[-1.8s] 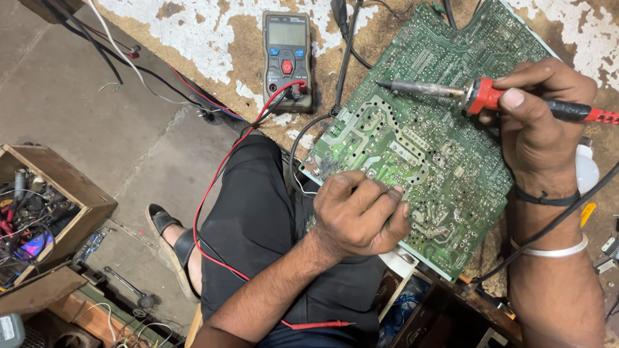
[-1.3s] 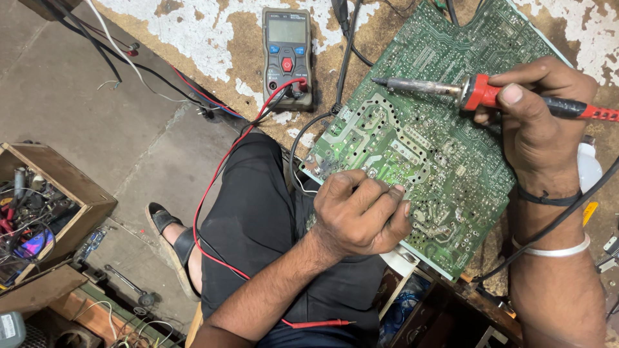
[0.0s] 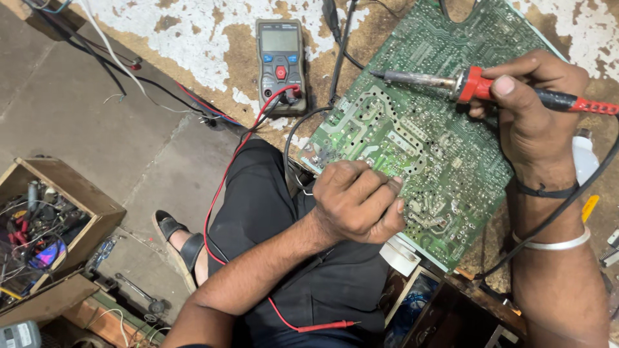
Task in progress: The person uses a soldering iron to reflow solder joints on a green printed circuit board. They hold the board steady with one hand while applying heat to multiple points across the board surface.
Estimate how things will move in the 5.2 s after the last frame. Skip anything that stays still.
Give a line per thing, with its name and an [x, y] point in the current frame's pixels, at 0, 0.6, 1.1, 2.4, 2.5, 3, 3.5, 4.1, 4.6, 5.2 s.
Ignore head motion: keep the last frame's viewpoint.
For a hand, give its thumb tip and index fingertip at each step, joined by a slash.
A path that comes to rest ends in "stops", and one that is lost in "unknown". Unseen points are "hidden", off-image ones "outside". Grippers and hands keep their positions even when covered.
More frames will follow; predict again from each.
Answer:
red and black soldering iron: [472, 85] [480, 102] [481, 102] [476, 103] [471, 104] [452, 117] [475, 116] [481, 96] [468, 99] [443, 137]
green printed circuit board: [437, 128] [446, 145] [447, 145] [440, 164] [440, 165] [399, 145] [417, 154] [440, 141] [429, 140] [424, 139]
left hand: [401, 196]/[397, 179] [408, 211]/[405, 194] [409, 211]/[406, 194] [394, 222]/[394, 205] [387, 217]/[389, 201] [333, 159]/[320, 128] [315, 181]/[311, 154] [307, 165]/[316, 148] [297, 162]/[311, 148] [290, 162]/[305, 151]
right hand: [502, 81]/[489, 84] [507, 99]/[494, 99] [508, 101]/[497, 100] [503, 99]/[493, 99] [492, 102]/[482, 98] [472, 121]/[453, 110] [492, 125]/[468, 114] [509, 87]/[495, 95] [498, 90]/[486, 96] [456, 154]/[463, 137]

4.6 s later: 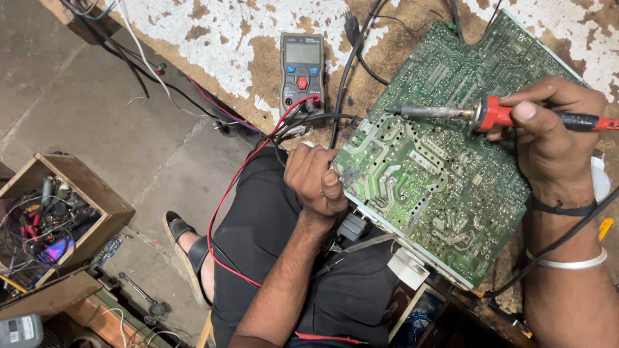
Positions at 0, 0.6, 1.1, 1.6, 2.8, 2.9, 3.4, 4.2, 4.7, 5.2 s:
red and black soldering iron: [491, 114] [470, 150] [463, 164] [468, 159] [467, 153] [468, 152] [470, 153] [476, 148] [469, 150] [469, 152]
right hand: [522, 107]/[509, 112] [483, 167]/[490, 150] [465, 180]/[474, 160] [478, 176]/[486, 158] [479, 168]/[484, 153] [479, 169]/[485, 152] [482, 171]/[489, 151] [489, 164]/[497, 147] [484, 166]/[492, 149] [482, 167]/[490, 150]

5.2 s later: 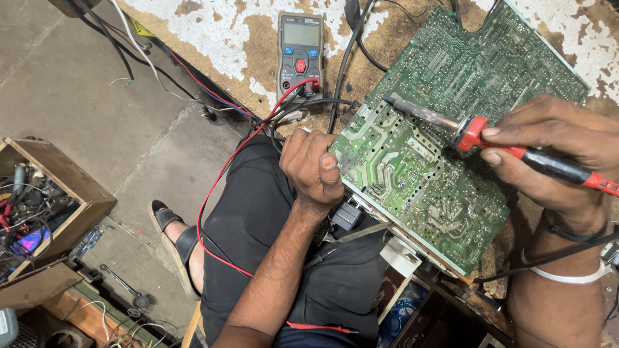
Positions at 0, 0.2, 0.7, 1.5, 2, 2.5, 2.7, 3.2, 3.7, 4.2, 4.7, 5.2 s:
red and black soldering iron: [473, 134] [472, 135] [478, 131] [497, 110] [481, 123] [479, 127] [479, 128] [481, 125] [476, 147] [469, 161] [473, 142] [472, 155]
right hand: [486, 148]/[495, 131] [486, 148]/[494, 131] [488, 145]/[497, 128] [528, 100]/[519, 103] [512, 116]/[499, 115] [510, 117]/[498, 119] [508, 117]/[498, 118] [510, 116]/[497, 121] [497, 159]/[498, 146] [487, 186]/[482, 166] [497, 160]/[496, 145] [488, 176]/[490, 157]

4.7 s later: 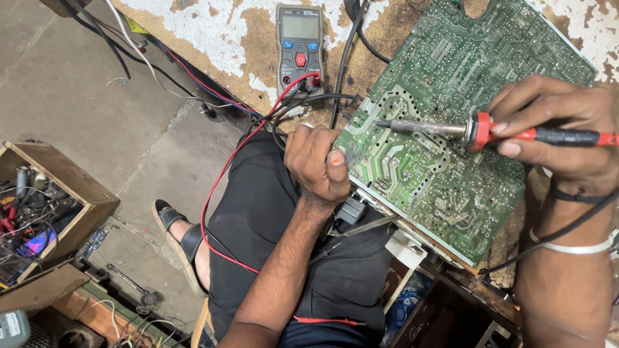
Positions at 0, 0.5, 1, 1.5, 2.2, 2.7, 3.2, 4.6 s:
red and black soldering iron: [483, 131] [481, 144] [499, 122] [490, 134] [489, 141] [479, 163] [487, 147] [486, 117]
green printed circuit board: [459, 126] [462, 125] [462, 128] [461, 129] [465, 132] [471, 135] [470, 135] [480, 147]
left hand: [338, 150]/[340, 142] [342, 151]/[342, 141] [344, 152]/[344, 142] [342, 150]/[343, 142] [343, 151]/[344, 146] [346, 153]/[346, 147] [344, 155]/[344, 147] [353, 149]/[351, 140]
right hand: [507, 149]/[505, 134] [498, 165]/[500, 146] [517, 133]/[521, 122] [508, 147]/[511, 132] [507, 154]/[507, 143] [491, 186]/[495, 175] [505, 163]/[508, 152] [508, 120]/[497, 110]

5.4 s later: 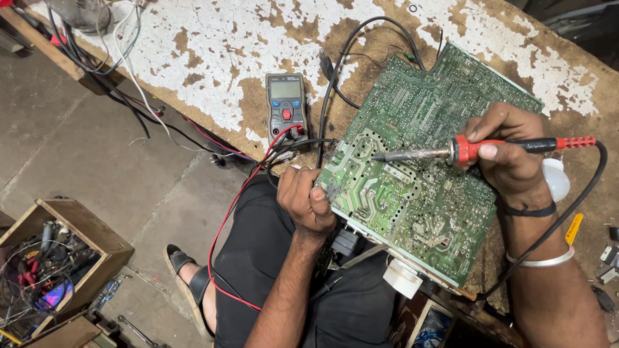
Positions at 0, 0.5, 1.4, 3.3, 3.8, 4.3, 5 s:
red and black soldering iron: [464, 151] [457, 153] [442, 199] hidden hidden [434, 120] [466, 139]
green printed circuit board: [427, 168] [430, 167] [435, 169] [364, 190] [384, 187] [380, 140] [427, 174]
left hand: [320, 186]/[322, 175] [319, 188]/[323, 177] [318, 191]/[326, 183] [324, 172]/[320, 161] [322, 176]/[317, 166] [320, 172]/[318, 162] [324, 183]/[322, 174]
right hand: [484, 147]/[480, 144] [476, 151]/[475, 149] [457, 209]/[468, 212] unknown

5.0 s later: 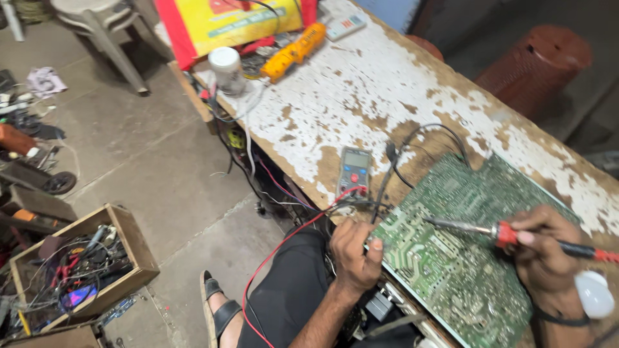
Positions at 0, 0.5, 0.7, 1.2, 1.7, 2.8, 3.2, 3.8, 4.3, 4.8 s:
red and black soldering iron: [507, 235] [508, 244] [507, 247] [501, 251] [496, 251] [491, 263] [488, 267] [489, 265] [492, 255] [471, 284]
green printed circuit board: [472, 251] [471, 258] [472, 259] [472, 254] [469, 250] [465, 240] [468, 241] [469, 243] [465, 242] [444, 241]
left hand: [379, 239]/[375, 233] [381, 245]/[375, 239] [381, 246]/[374, 242] [380, 246]/[374, 243] [379, 246]/[374, 242] [373, 239]/[374, 239] [373, 239]/[374, 240] [372, 241]/[374, 242] [366, 241]/[370, 242] [350, 236]/[358, 235]
right hand: [528, 235]/[524, 238] [530, 244]/[524, 243] [528, 245]/[524, 245] [522, 248]/[516, 249] [517, 248]/[515, 251] [507, 275]/[511, 270] [504, 281]/[506, 272] [507, 281]/[509, 273] [508, 259]/[510, 257] [487, 300]/[494, 292]

